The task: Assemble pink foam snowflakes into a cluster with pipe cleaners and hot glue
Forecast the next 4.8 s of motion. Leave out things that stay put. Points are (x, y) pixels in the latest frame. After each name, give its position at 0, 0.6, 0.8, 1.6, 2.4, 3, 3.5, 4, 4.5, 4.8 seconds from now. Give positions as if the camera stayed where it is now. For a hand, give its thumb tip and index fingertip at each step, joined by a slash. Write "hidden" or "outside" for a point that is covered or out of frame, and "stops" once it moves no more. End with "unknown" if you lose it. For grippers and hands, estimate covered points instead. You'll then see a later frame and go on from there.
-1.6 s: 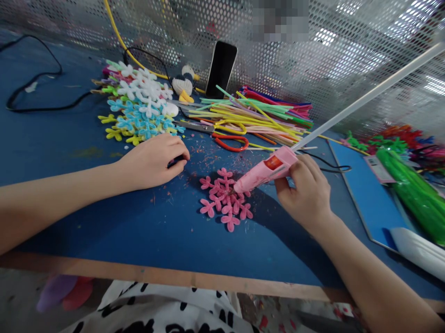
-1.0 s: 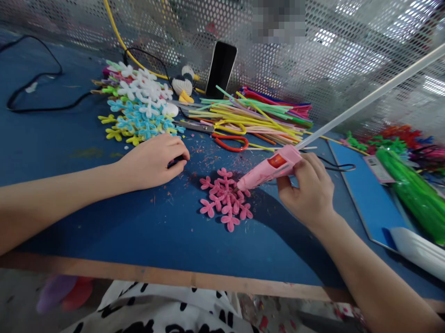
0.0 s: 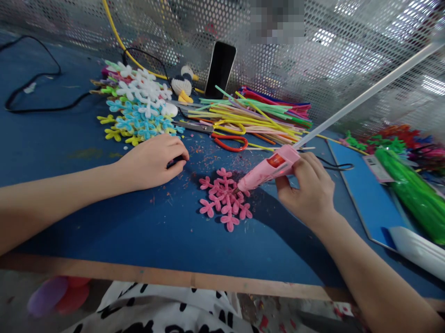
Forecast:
pink hot glue gun: (275, 164) (274, 163) (274, 162) (274, 163) (281, 173) (281, 149) (279, 152) stops
small pink pipe-cleaner flower: hidden hidden hidden hidden hidden (168, 158) (164, 159) (190, 164) (230, 186) (233, 184)
left hand: (185, 160)/(186, 162) (185, 161)/(186, 162) (185, 161)/(186, 162) (185, 161)/(186, 162) (185, 160)/(186, 162) (169, 140)/(172, 143) (165, 162)/(165, 161) (194, 163)/(199, 164) (232, 186)/(229, 174) (234, 184)/(236, 174)
right hand: (279, 169)/(277, 170) (280, 168)/(275, 170) (280, 168)/(277, 171) (282, 169)/(277, 173) (286, 171)/(276, 163) (278, 162)/(284, 162) (271, 167)/(265, 169) (261, 174)/(250, 177) (248, 187)/(238, 183) (246, 186)/(237, 185)

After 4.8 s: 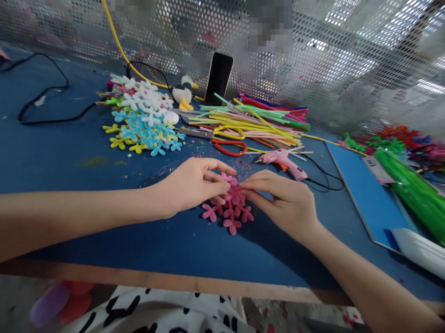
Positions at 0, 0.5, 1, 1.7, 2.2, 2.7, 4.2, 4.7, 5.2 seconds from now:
small pink pipe-cleaner flower: (233, 189) (230, 191) (229, 193) stops
left hand: (234, 188)/(236, 179) (220, 185)/(219, 185) (221, 189)/(220, 191) (218, 185)/(217, 187) (219, 185)/(216, 186) (219, 184)/(216, 187) (215, 203)/(227, 206) (215, 203)/(225, 205) (215, 202)/(222, 205)
right hand: (245, 191)/(236, 189) (242, 191)/(237, 191) (239, 194)/(232, 193) (245, 202)/(231, 197) (244, 203)/(231, 198) (243, 202)/(230, 199) (250, 202)/(235, 202) (249, 204)/(234, 202) (245, 208)/(230, 203)

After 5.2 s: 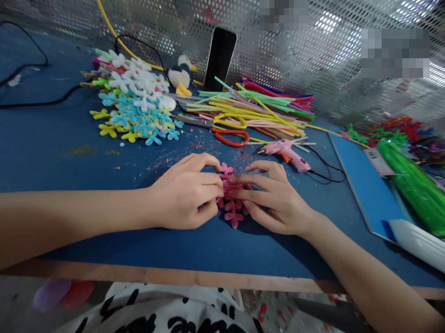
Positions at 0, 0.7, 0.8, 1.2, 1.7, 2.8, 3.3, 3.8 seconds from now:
right hand: (247, 201)/(232, 196) (250, 201)/(235, 199) (248, 202)/(235, 200) (248, 202)/(234, 198) (246, 204)/(232, 199) (250, 202)/(238, 202) (252, 202)/(235, 199) (258, 199)/(240, 196)

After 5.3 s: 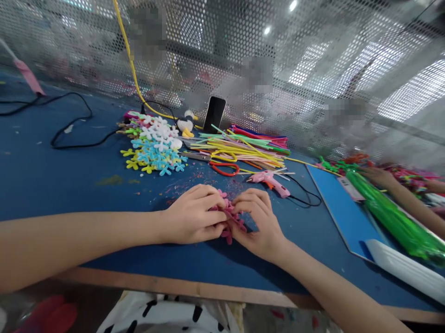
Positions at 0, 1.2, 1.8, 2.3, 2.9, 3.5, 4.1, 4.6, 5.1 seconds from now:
left hand: (224, 223)/(224, 221) (219, 206)/(217, 214) (216, 186)/(214, 197) (215, 185)/(216, 197) (215, 187)/(213, 197) (205, 193)/(199, 195) (198, 199)/(195, 192) (198, 197)/(198, 192) (199, 196)/(204, 194)
right hand: (233, 219)/(234, 215) (239, 217)/(234, 217) (255, 207)/(259, 192) (240, 206)/(231, 202) (247, 192)/(244, 195) (270, 196)/(280, 196) (269, 204)/(278, 197) (268, 208)/(277, 196) (262, 209)/(274, 197)

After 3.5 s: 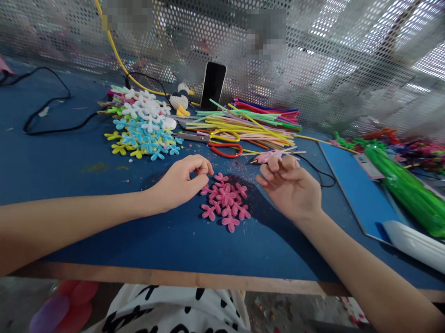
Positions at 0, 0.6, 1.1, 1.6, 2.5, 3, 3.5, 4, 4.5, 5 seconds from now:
left hand: (202, 177)/(195, 180) (194, 184)/(190, 177) (194, 182)/(193, 177) (196, 181)/(200, 178) (212, 194)/(206, 202) (205, 190)/(204, 203) (223, 195)/(227, 192) (223, 196)/(225, 195) (223, 199)/(218, 202) (220, 194)/(217, 203)
right hand: (280, 178)/(291, 177) (278, 188)/(289, 179) (277, 192)/(288, 177) (269, 193)/(285, 179) (251, 198)/(261, 205) (248, 195)/(255, 205) (244, 200)/(225, 197) (242, 203)/(225, 198) (235, 218)/(226, 217) (235, 217)/(222, 217)

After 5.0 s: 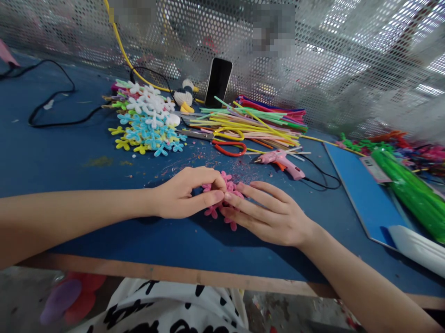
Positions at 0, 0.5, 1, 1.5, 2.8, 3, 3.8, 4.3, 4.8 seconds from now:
left hand: (224, 193)/(220, 201) (224, 199)/(222, 205) (224, 201)/(220, 211) (222, 200)/(219, 210) (218, 206)/(233, 203) (222, 206)/(231, 203) (220, 201)/(228, 199) (218, 202)/(228, 201) (218, 192)/(232, 192)
right hand: (237, 216)/(225, 216) (237, 220)/(226, 218) (237, 223)/(223, 223) (236, 222)/(223, 222) (246, 215)/(235, 203) (245, 214)/(234, 203) (247, 211)/(236, 202) (247, 208)/(237, 199) (246, 208)/(232, 197)

